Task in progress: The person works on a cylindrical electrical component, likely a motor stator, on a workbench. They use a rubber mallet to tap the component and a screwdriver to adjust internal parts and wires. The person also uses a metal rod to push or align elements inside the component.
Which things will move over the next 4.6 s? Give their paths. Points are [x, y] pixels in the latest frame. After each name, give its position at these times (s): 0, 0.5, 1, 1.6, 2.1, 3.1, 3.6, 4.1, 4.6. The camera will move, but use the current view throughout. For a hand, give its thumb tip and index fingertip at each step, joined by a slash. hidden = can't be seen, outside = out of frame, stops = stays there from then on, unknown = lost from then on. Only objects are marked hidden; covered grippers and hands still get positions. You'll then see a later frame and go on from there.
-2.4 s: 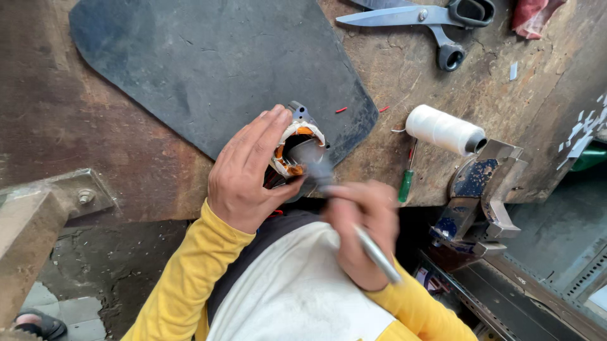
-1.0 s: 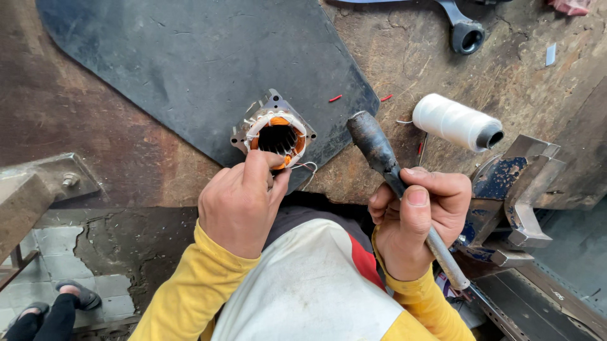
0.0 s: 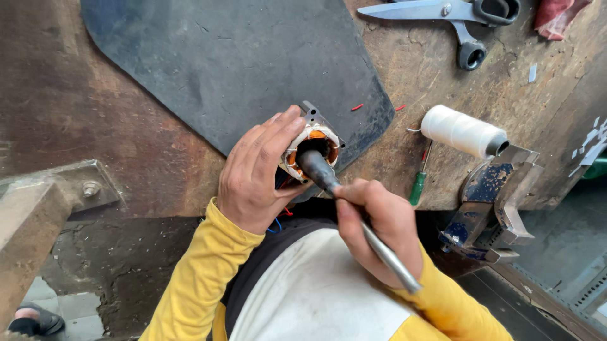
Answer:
motor stator with copper windings and lead wires: [309, 150] [315, 148] [314, 143] [325, 151] [327, 148] [322, 143] [323, 140] [328, 134] [322, 133]
rubber mallet with metal handle: [349, 208] [363, 221] [435, 210] [372, 232] [401, 230] [482, 234] [432, 235] [365, 211] [363, 204]
left hand: [315, 171]/[298, 119] [322, 172]/[294, 122] [305, 163]/[313, 104] [338, 166]/[308, 119] [338, 156]/[299, 119] [297, 168]/[335, 100] [328, 160]/[296, 112] [336, 156]/[296, 116] [336, 149]/[293, 117]
right hand: [354, 206]/[359, 194] [359, 217]/[359, 205] [442, 207]/[443, 196] [383, 227]/[383, 215] [380, 223]/[385, 208] [508, 243]/[495, 229] [408, 225]/[410, 210] [381, 211]/[384, 200] [371, 207]/[383, 196]

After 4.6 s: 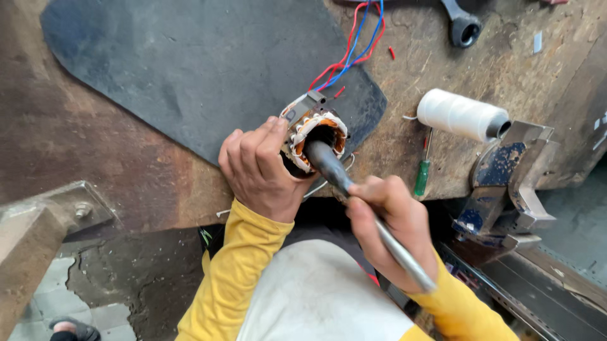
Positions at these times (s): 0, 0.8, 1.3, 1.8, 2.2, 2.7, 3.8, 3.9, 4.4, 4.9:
motor stator with copper windings and lead wires: [314, 135] [306, 133] [314, 141] [313, 132] [321, 140] [326, 141] [321, 146] [322, 148] [318, 138] [305, 125]
rubber mallet with metal handle: [360, 204] [421, 215] [409, 211] [372, 205] [437, 189] [383, 214] [408, 202] [416, 158] [405, 91] [405, 91]
left hand: [331, 150]/[282, 123] [283, 228]/[291, 212] [300, 172]/[295, 109] [315, 158]/[281, 117] [306, 168]/[319, 88] [337, 164]/[292, 118] [335, 176]/[309, 138] [320, 186]/[325, 156] [337, 178]/[328, 159] [324, 169]/[315, 168]
right hand: [368, 206]/[379, 194] [423, 205]/[425, 194] [376, 194]/[379, 189] [370, 196]/[371, 188] [455, 184]/[451, 173] [388, 207]/[396, 196] [415, 195]/[424, 185] [401, 159]/[410, 153] [357, 166]/[348, 156] [340, 151]/[334, 147]

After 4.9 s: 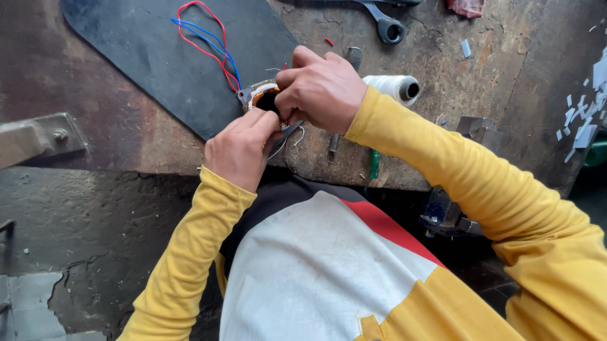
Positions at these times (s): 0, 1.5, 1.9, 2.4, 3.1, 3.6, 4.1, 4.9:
left hand: [280, 132]/[270, 128] [261, 101]/[236, 79] [263, 98]/[256, 95] [256, 94]/[247, 78] [253, 85]/[253, 76] [264, 115]/[217, 96] [261, 118]/[227, 88] [261, 108]/[218, 77]
right hand: [297, 125]/[290, 119] [280, 97]/[278, 73] [278, 89]/[282, 82] [276, 92]/[273, 69] [274, 86]/[268, 70] [288, 109]/[293, 90] [277, 117]/[285, 99] [274, 109]/[284, 77]

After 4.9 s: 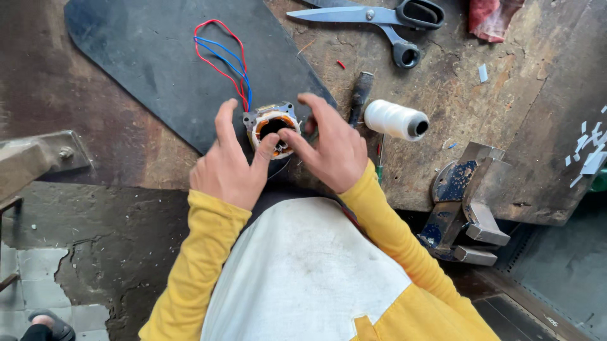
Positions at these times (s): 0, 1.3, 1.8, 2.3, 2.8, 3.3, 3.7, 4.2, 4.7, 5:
motor stator with copper windings and lead wires: [273, 131] [266, 132] [273, 124] [262, 145] [263, 149] [264, 152] [243, 142] [253, 153] [247, 151] [251, 137]
left hand: [272, 134]/[230, 99] [255, 105]/[240, 81] [264, 123]/[251, 85] [258, 141]/[244, 114] [260, 162]/[238, 145] [259, 162]/[240, 144] [246, 158]/[208, 164] [252, 162]/[207, 147] [253, 144]/[238, 111] [251, 132]/[242, 103]
right hand: [285, 133]/[299, 100] [281, 125]/[275, 87] [293, 133]/[301, 123] [273, 147]/[292, 133] [271, 159]/[285, 141] [272, 160]/[289, 140] [291, 155]/[296, 156] [266, 159]/[280, 133] [261, 159]/[290, 160] [266, 157]/[290, 157]

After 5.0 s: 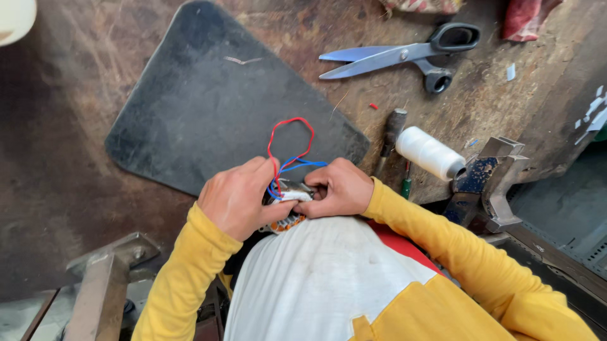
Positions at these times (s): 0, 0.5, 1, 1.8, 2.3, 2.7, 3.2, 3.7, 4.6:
motor stator with copper windings and lead wires: [288, 203] [295, 237] [295, 239] [326, 230] [326, 230] [326, 230] [326, 230] [305, 233] [310, 235]
rubber mallet with metal handle: [388, 145] [388, 145] [396, 151] [417, 246] [505, 205] [513, 184] hidden hidden hidden
left hand: [290, 204]/[273, 173] [252, 247]/[240, 234] [288, 246]/[272, 246] [347, 265]/[337, 267] unknown
right hand: [305, 215]/[326, 205] [371, 202]/[383, 186] [381, 180]/[398, 157] [408, 240]/[401, 243] [500, 206]/[494, 201] [515, 185]/[519, 179] [401, 258]/[396, 260] [345, 220]/[335, 207] [354, 220]/[335, 218]

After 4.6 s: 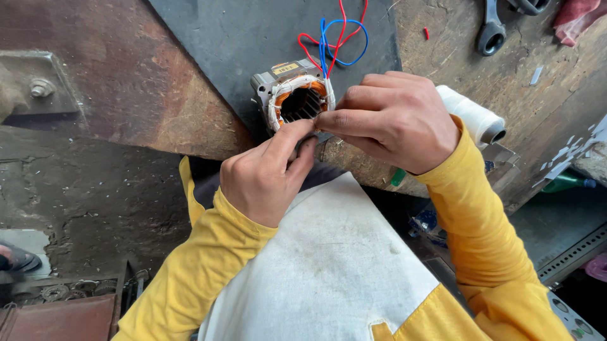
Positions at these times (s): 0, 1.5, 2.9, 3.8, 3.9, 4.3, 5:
motor stator with copper windings and lead wires: [296, 102] [294, 118] [311, 114] [311, 100] [309, 100] [305, 91] [293, 87]
green-handled screwdriver: [399, 175] [399, 175] [399, 175] [399, 175] [424, 152] [407, 176] [453, 111]
left hand: [313, 140]/[308, 120] [314, 139]/[307, 120] [317, 139]/[324, 117] [316, 135]/[322, 113] [315, 135]/[324, 113] [304, 142]/[318, 115] [304, 137]/[319, 118]
right hand: [341, 138]/[323, 120] [326, 132]/[316, 120] [337, 152]/[341, 144] [404, 148]/[432, 144] [414, 145]/[434, 138] [386, 165]/[388, 138] [356, 126]/[335, 100]

